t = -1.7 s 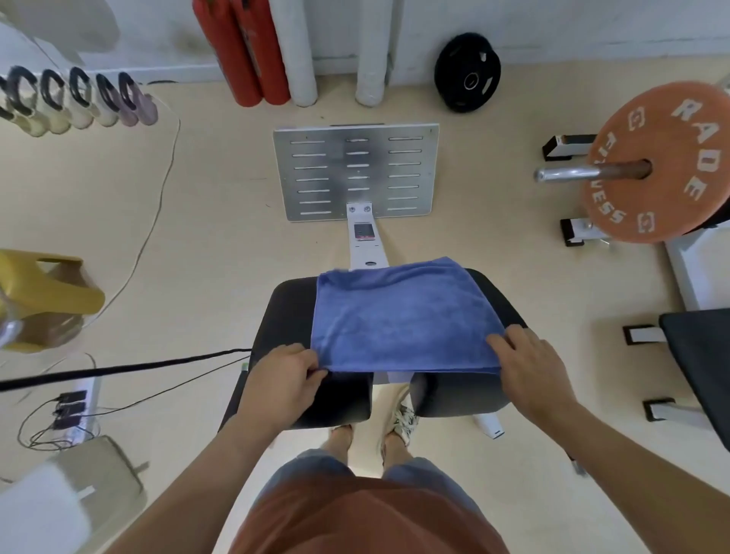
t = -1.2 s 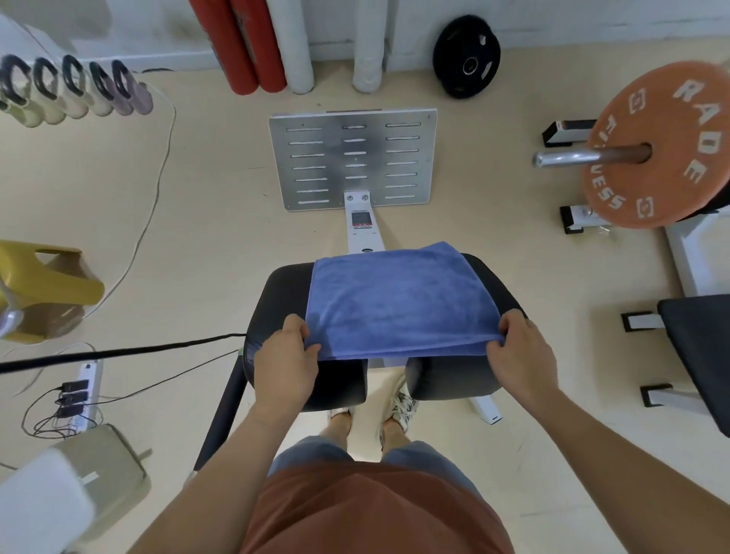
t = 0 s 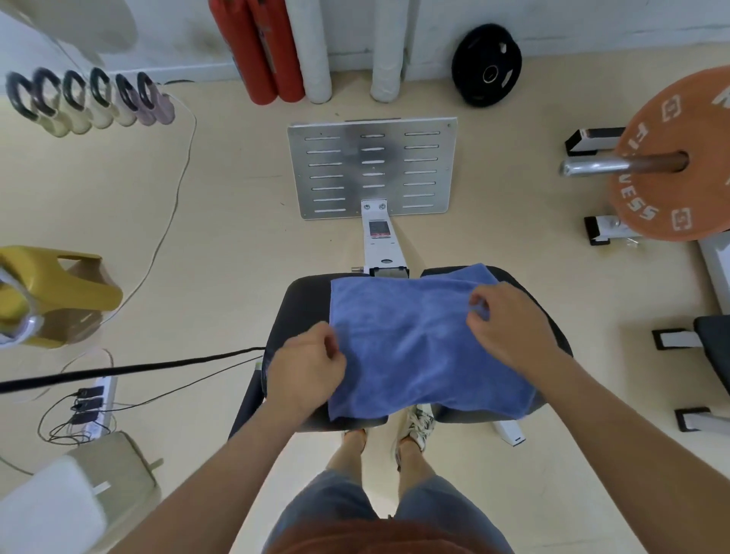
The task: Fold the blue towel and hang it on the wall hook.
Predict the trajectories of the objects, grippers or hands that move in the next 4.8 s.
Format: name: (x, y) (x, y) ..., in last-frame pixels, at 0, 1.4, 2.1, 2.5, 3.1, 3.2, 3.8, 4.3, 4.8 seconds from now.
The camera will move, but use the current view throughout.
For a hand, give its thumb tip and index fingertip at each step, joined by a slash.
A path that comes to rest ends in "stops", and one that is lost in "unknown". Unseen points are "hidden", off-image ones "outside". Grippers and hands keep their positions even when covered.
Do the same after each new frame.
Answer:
blue towel: (420, 345) (424, 340) (433, 342) (433, 355) (466, 375) (471, 380) (494, 378) (487, 276) (475, 276)
left hand: (331, 350)/(332, 351) (352, 270)/(344, 264) (360, 369)/(337, 354) (343, 389)/(337, 392) (426, 354)/(461, 329) (438, 340)/(478, 328) (489, 321)/(538, 248) (472, 209)/(500, 185) (453, 144)/(485, 88)
right hand: (474, 309)/(472, 307) (491, 262)/(489, 251) (509, 381)/(513, 387) (522, 410)/(521, 407) (474, 324)/(486, 309) (471, 321)/(483, 307) (499, 311)/(509, 305) (591, 273)/(615, 234) (570, 303)/(574, 310)

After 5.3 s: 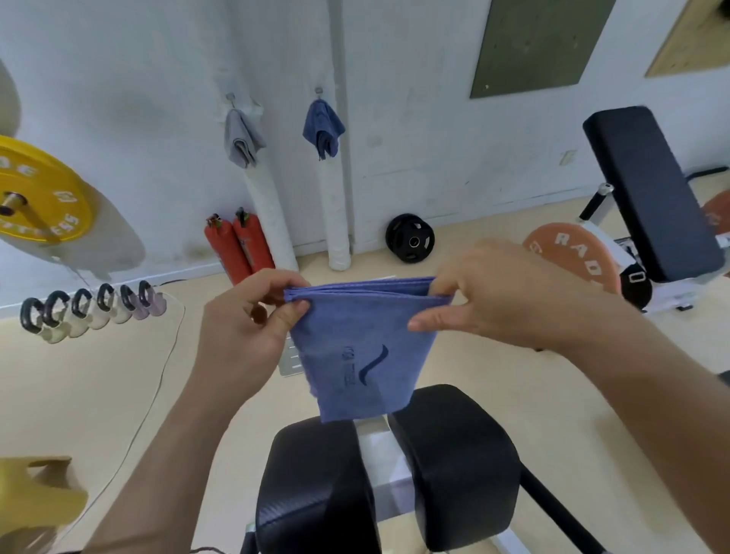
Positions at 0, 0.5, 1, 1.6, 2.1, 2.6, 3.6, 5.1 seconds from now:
blue towel: (363, 346) (349, 352) (317, 476) (320, 482) (320, 488) (321, 510) (307, 522) (309, 492)
left hand: (301, 299)/(314, 289) (295, 316)/(302, 311) (273, 379)/(277, 362) (288, 442)/(278, 442) (290, 538)/(270, 537) (291, 553)/outside outside (316, 442)/(302, 451)
right hand: (402, 316)/(444, 315) (414, 343)/(418, 337) (347, 383)/(341, 382) (344, 454)/(354, 465) (349, 513)/(365, 534) outside outside/(327, 535) (335, 435)/(335, 451)

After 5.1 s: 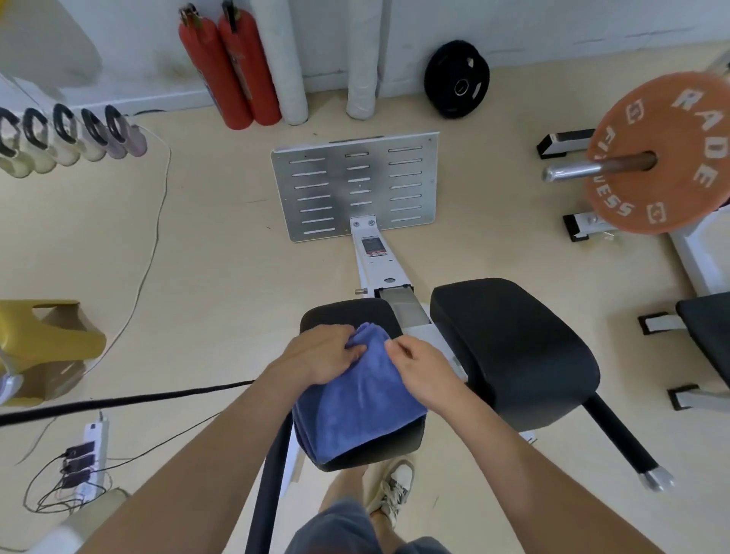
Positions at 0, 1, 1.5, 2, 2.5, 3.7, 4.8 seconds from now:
blue towel: (356, 397) (392, 415) (487, 509) outside outside hidden outside
left hand: (361, 343)/(346, 353) (391, 406)/(389, 395) (473, 514)/(472, 486) outside unknown
right hand: (388, 340)/(385, 355) (401, 372)/(401, 389) (470, 445)/(455, 444) outside unknown

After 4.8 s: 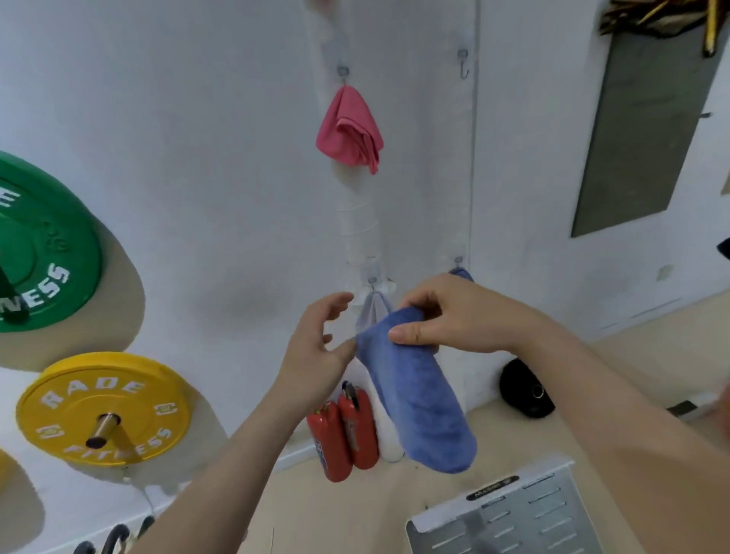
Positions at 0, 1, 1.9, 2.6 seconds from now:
blue towel: (416, 388) (458, 178) (458, 99) (468, 117)
left hand: (356, 338)/(357, 298) (453, 140)/(460, 132) (452, 62)/(462, 57) (454, 83)/(457, 90)
right hand: (386, 328)/(404, 336) (474, 137)/(472, 142) (475, 57)/(477, 67) (464, 77)/(466, 90)

